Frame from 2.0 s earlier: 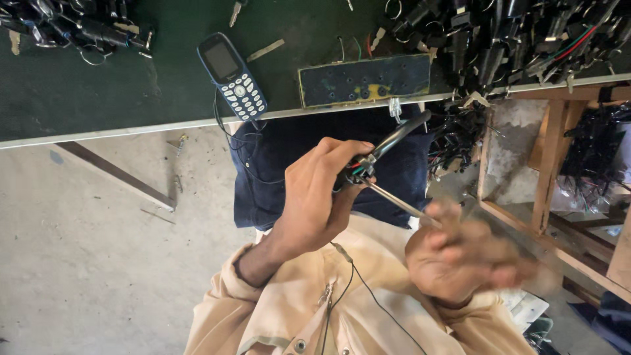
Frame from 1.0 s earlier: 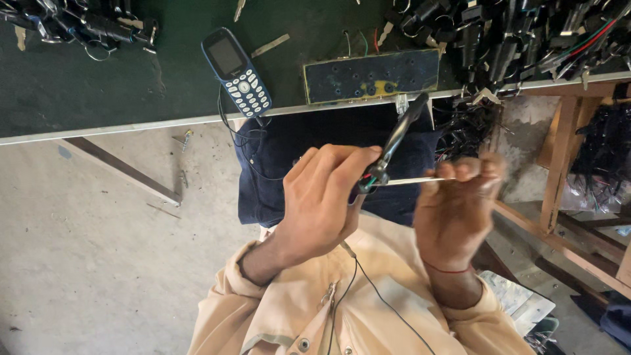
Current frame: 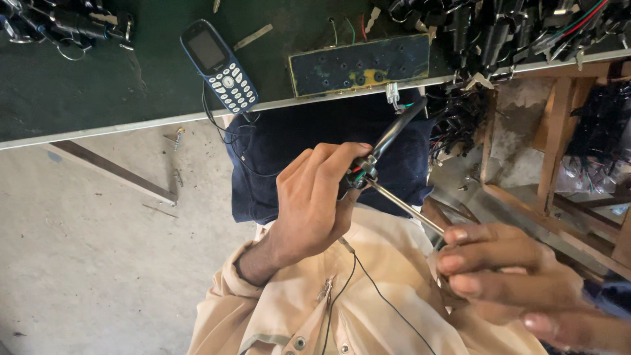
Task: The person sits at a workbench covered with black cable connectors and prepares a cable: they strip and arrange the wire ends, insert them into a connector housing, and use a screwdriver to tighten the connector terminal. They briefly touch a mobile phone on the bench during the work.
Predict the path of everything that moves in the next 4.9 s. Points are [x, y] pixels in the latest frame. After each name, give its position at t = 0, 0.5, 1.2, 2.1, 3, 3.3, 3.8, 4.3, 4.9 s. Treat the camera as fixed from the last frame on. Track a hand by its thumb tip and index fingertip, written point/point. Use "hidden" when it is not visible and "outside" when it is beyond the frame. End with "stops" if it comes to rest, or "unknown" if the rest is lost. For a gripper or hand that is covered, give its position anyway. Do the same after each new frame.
black ignition switch with sleeved cable: [366, 168] [387, 166] [369, 166] [380, 172] [387, 179] [412, 116] [415, 108] [369, 184] [359, 190]
thin metal screwdriver: [441, 232] [415, 228] [419, 206] [433, 217] [538, 154] [457, 174] [429, 140] [409, 117] [380, 134]
left hand: [359, 184]/[358, 146] [364, 175]/[381, 144] [374, 181]/[369, 148] [360, 174]/[358, 148] [350, 188]/[372, 148] [348, 189]/[365, 142] [349, 195]/[358, 171] [342, 189]/[358, 129] [340, 192]/[361, 149]
right hand: [512, 318]/[497, 300] [449, 306]/[460, 302] [485, 297]/[496, 266] [509, 297]/[476, 263] [508, 169]/[488, 156] [420, 168]/[424, 165] [402, 146]/[381, 145] [463, 45]/[439, 67] [435, 74]/[415, 87]

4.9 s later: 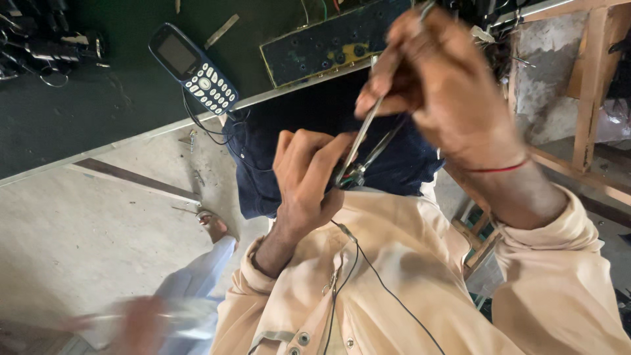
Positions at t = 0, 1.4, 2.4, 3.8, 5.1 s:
black ignition switch with sleeved cable: [357, 174] [351, 166] [365, 148] [360, 159] [345, 161]
thin metal screwdriver: [373, 110] [402, 246] [367, 117] [447, 58] [441, 101]
left hand: [340, 178]/[352, 130] [357, 176]/[353, 152] [353, 162]/[360, 131] [350, 171]/[356, 139] [340, 167]/[339, 140]
right hand: [425, 33]/[405, 52] [404, 246]/[370, 227] [436, 12]/[421, 25] [433, 85]/[420, 86] [401, 108]/[388, 130]

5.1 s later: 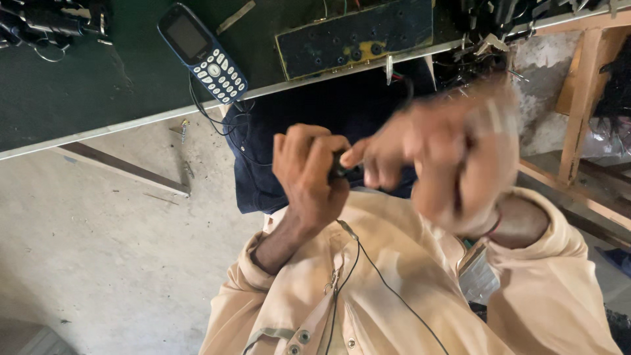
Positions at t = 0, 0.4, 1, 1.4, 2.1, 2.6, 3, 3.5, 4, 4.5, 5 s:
black ignition switch with sleeved cable: [345, 168] [341, 160] [337, 165] [337, 173] [335, 171] [337, 180] [342, 188] [346, 197] [349, 197] [350, 195] [343, 196]
thin metal screwdriver: [463, 123] [354, 211] [350, 227] [368, 229] [410, 187] [415, 182] [411, 179] [457, 214] [430, 230] [390, 239] [410, 217]
left hand: [340, 173]/[342, 146] [331, 163]/[333, 146] [327, 167]/[327, 148] [330, 171]/[327, 151] [327, 177]/[320, 150] [318, 156]/[318, 157] [326, 162]/[323, 167] [332, 159]/[331, 172] [334, 161]/[335, 170] [334, 165]/[336, 170] [330, 161]/[326, 170]
right hand: [425, 128]/[404, 146] [368, 286]/[386, 286] [357, 282]/[363, 287] [395, 300]/[407, 299] [473, 204]/[480, 194] [473, 177]/[481, 177] [470, 167]/[473, 163] [568, 188]/[518, 213] [536, 270]/[476, 265] [417, 304]/[423, 290] [510, 252]/[476, 243]

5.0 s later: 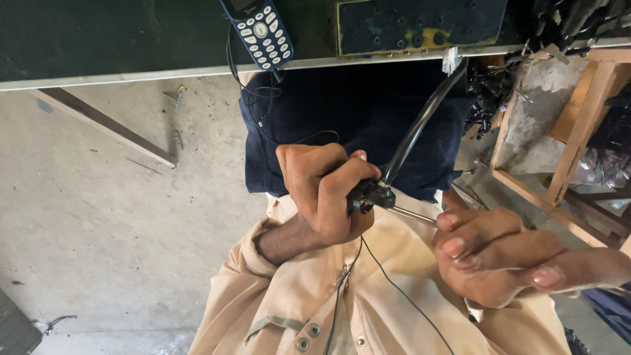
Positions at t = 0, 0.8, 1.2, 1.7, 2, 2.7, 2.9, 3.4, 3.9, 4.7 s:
thin metal screwdriver: [436, 223] [430, 222] [434, 224] [475, 218] [476, 184] [437, 236] [427, 237] [403, 234] [397, 224] [483, 244]
left hand: [367, 155]/[368, 165] [367, 180]/[369, 158] [371, 184]/[375, 158] [367, 167]/[370, 157] [370, 158]/[371, 150] [369, 152]/[369, 165] [371, 154]/[371, 167] [371, 157]/[373, 168] [369, 157]/[365, 159] [382, 178]/[376, 162]
right hand: [536, 271]/[506, 259] [509, 267]/[458, 260] [512, 265]/[464, 262] [459, 226]/[496, 223] [485, 206]/[491, 204] [517, 271]/[462, 272] [507, 277]/[450, 273] [436, 310]/[474, 293] [429, 302]/[451, 281] [453, 248]/[437, 236]

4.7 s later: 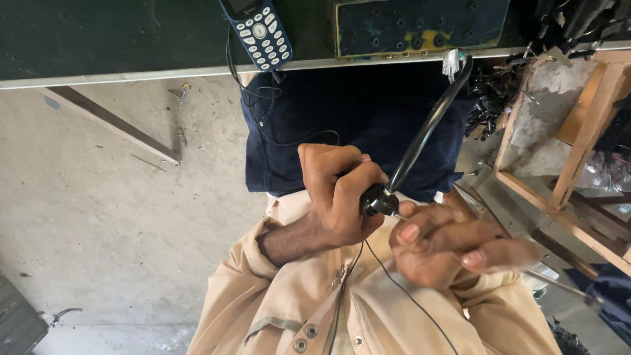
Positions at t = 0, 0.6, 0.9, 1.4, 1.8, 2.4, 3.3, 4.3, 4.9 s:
black ignition switch with sleeved cable: [385, 199] [386, 173] [384, 166] [388, 173] [398, 189] [401, 159] [415, 180] [403, 185] [400, 180]
thin metal screwdriver: [483, 251] [493, 220] [477, 235] [550, 195] [486, 212] [599, 207] [498, 225] [473, 248] [470, 238]
left hand: [382, 183]/[376, 169] [393, 148]/[374, 144] [398, 150]/[369, 133] [382, 152]/[378, 140] [397, 162]/[390, 155] [430, 194]/[406, 138] [439, 205]/[420, 156] [429, 203]/[406, 158] [426, 199]/[399, 155]
right hand: [453, 255]/[437, 243] [462, 211]/[463, 208] [453, 226]/[452, 218] [583, 262]/[583, 224] [531, 213]/[522, 184] [563, 312]/[564, 296] [526, 257]/[468, 227] [501, 272]/[441, 247] [494, 263]/[438, 237]

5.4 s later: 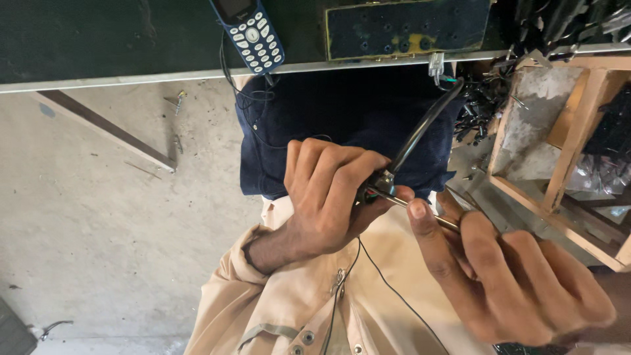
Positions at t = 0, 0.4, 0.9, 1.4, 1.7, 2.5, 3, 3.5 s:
black ignition switch with sleeved cable: [383, 182] [377, 194] [375, 197] [380, 189] [381, 185] [379, 200] [380, 204] [386, 205]
thin metal screwdriver: [447, 224] [437, 224] [431, 224] [423, 212] [395, 201] [431, 224] [425, 226] [420, 226]
left hand: [408, 196]/[376, 155] [408, 193]/[371, 165] [405, 194]/[370, 170] [406, 179]/[374, 162] [408, 173]/[378, 155] [415, 196]/[377, 170] [415, 195]/[377, 174] [418, 191]/[380, 175]
right hand: [446, 217]/[413, 214] [412, 211]/[403, 205] [406, 215]/[402, 207] [439, 210]/[406, 191] [425, 202]/[405, 178] [449, 219]/[453, 215] [435, 220]/[445, 213] [431, 217]/[445, 213]

